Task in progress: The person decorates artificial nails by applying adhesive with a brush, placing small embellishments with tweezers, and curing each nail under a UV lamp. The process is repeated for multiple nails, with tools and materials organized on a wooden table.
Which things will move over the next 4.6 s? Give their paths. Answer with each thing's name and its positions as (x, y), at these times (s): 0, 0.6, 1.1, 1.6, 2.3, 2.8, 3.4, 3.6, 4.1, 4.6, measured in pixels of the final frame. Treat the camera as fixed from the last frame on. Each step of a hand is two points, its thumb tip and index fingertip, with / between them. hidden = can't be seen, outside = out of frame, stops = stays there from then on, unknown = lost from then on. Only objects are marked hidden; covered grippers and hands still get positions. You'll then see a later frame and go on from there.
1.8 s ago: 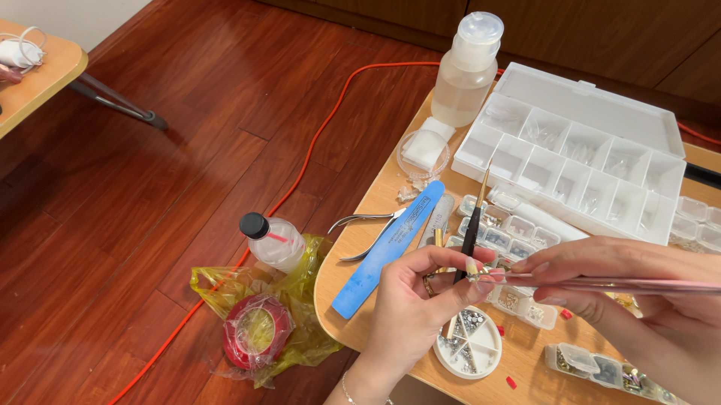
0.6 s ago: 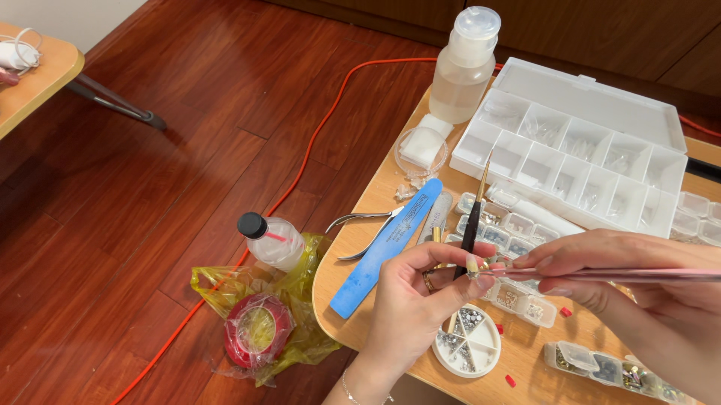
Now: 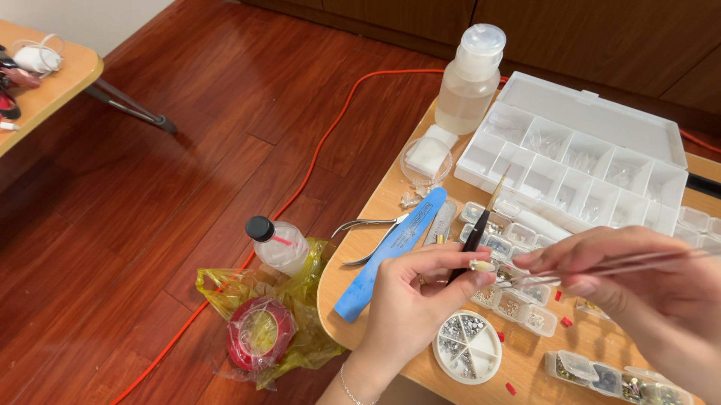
black and gold nail brush: (469, 247) (473, 247) (479, 254) (480, 255) (504, 218) (502, 218) (516, 245) (478, 218) (473, 212) (467, 202)
pink tweezers: (622, 266) (642, 259) (642, 258) (649, 256) (707, 205) outside (643, 241) (653, 216) (570, 242) (648, 208)
decorated pale yellow artificial nail: (481, 267) (499, 251) (506, 258) (507, 260) (513, 240) (519, 238) (543, 258) (505, 219) (495, 218) (486, 210)
white pen-shaped UV lamp: (552, 228) (552, 228) (552, 228) (552, 228) (552, 228) (552, 228) (552, 228) (552, 228) (557, 235) (599, 214)
left hand: (490, 277)/(490, 261) (501, 264)/(498, 247) (510, 274)/(504, 256) (508, 274)/(506, 253) (495, 233)/(526, 229) (502, 237)/(527, 227) (535, 260)/(546, 249) (503, 224)/(507, 215) (493, 223)/(497, 213) (484, 216)/(489, 206)
right hand: (575, 281)/(559, 270) (599, 272)/(589, 260) (589, 268)/(582, 262) (601, 269)/(591, 262) (655, 211)/(639, 205) outside/(671, 213) (599, 237)/(576, 213) (628, 235)/(609, 237) (565, 251)/(596, 276) (612, 230)/(615, 237)

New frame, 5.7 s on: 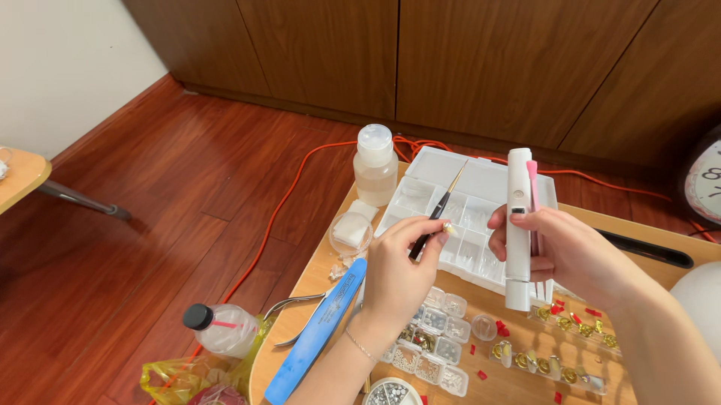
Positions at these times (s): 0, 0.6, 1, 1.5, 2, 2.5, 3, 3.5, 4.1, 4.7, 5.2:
black and gold nail brush: (426, 230) (432, 241) (438, 246) (443, 254) (444, 257) (444, 252) stops
pink tweezers: (535, 228) (580, 196) (606, 187) (608, 193) (605, 194) (607, 194) (599, 197) (598, 198) (597, 198) (605, 198) (593, 204)
decorated pale yellow artificial nail: (451, 230) (457, 240) (464, 246) (467, 250) (469, 251) (465, 247) (459, 249) stops
white pen-shaped UV lamp: (518, 230) (553, 212) (573, 189) (571, 191) (570, 192) (570, 192) (564, 197) (563, 196) (564, 197) (572, 196) (561, 203)
left hand: (443, 233)/(448, 225) (448, 245)/(453, 234) (454, 251)/(458, 239) (461, 259)/(466, 252) (462, 262)/(467, 256) (465, 258)/(462, 253) (469, 259)/(461, 257) stops
right hand: (514, 219)/(491, 230) (562, 171)/(534, 202) (579, 169)/(547, 180) (592, 172)/(553, 177) (587, 173)/(551, 180) (591, 173)/(552, 181) (585, 176)/(550, 184) (582, 177)/(548, 184) (582, 178)/(548, 183) (590, 176)/(555, 182) (579, 180)/(548, 188)

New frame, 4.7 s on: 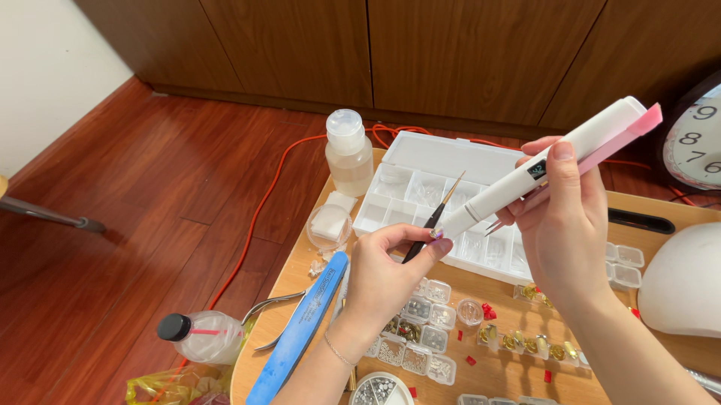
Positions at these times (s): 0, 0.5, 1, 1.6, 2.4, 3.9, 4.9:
pink tweezers: (579, 168) (568, 175) (566, 181) stops
white pen-shaped UV lamp: (542, 168) (533, 175) (530, 180) stops
right hand: (562, 146)/(528, 156) (552, 151)/(521, 163) (553, 156)/(521, 169) stops

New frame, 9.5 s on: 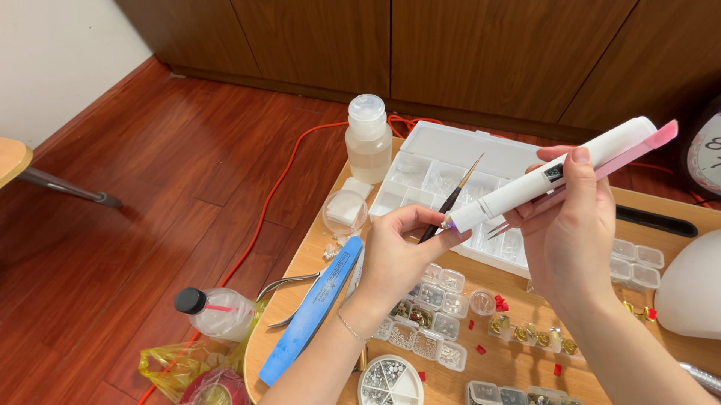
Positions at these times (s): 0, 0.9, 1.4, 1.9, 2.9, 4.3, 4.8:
black and gold nail brush: (437, 218) (437, 218) (433, 213) (426, 208) (437, 218) (584, 142) (508, 249)
pink tweezers: (589, 177) (587, 176) (628, 148) (487, 204) (485, 215) stops
decorated pale yellow artificial nail: (446, 223) (446, 223) (445, 218) (446, 214) (453, 225) (442, 207) (443, 203)
white pen-shaped UV lamp: (553, 174) (551, 174) (583, 159) (489, 242) (487, 248) (482, 244) (482, 244)
left hand: (468, 232)/(451, 229) (466, 234)/(450, 230) (459, 226)/(452, 220) (445, 219)/(450, 204) (451, 227)/(462, 215) (440, 212)/(442, 198) (441, 212)/(438, 203)
right hand: (576, 150)/(545, 161) (573, 152)/(543, 160) (601, 124)/(561, 138) (459, 210)/(483, 182) (483, 221)/(481, 216) (533, 196)/(518, 198) (500, 281)/(495, 289)

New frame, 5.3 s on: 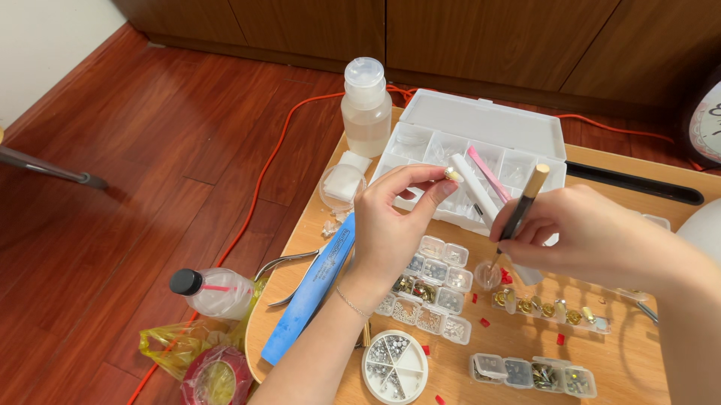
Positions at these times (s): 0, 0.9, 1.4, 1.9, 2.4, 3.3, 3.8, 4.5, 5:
black and gold nail brush: (514, 220) (559, 156) (633, 204) (608, 232) (603, 246) (598, 257) (604, 255) (571, 183) (509, 189)
decorated pale yellow artificial nail: (453, 174) (456, 193) (466, 183) (468, 182) (470, 182) (471, 186) (472, 185) (474, 202) (495, 229)
left hand: (452, 184)/(448, 175) (447, 192)/(461, 184) (467, 192)/(464, 181) (469, 196)/(464, 186) (469, 198)/(465, 188) (470, 198)/(465, 188) (471, 197)/(466, 189) (468, 202)/(477, 197) (492, 238)/(498, 227)
right hand: (510, 250)/(504, 256) (522, 200)/(522, 207) (527, 171)/(533, 167) (502, 192)/(535, 213) (499, 203)/(542, 223) (496, 203)/(538, 230) (500, 201)/(549, 225) (532, 152)/(544, 134) (525, 170)/(503, 133)

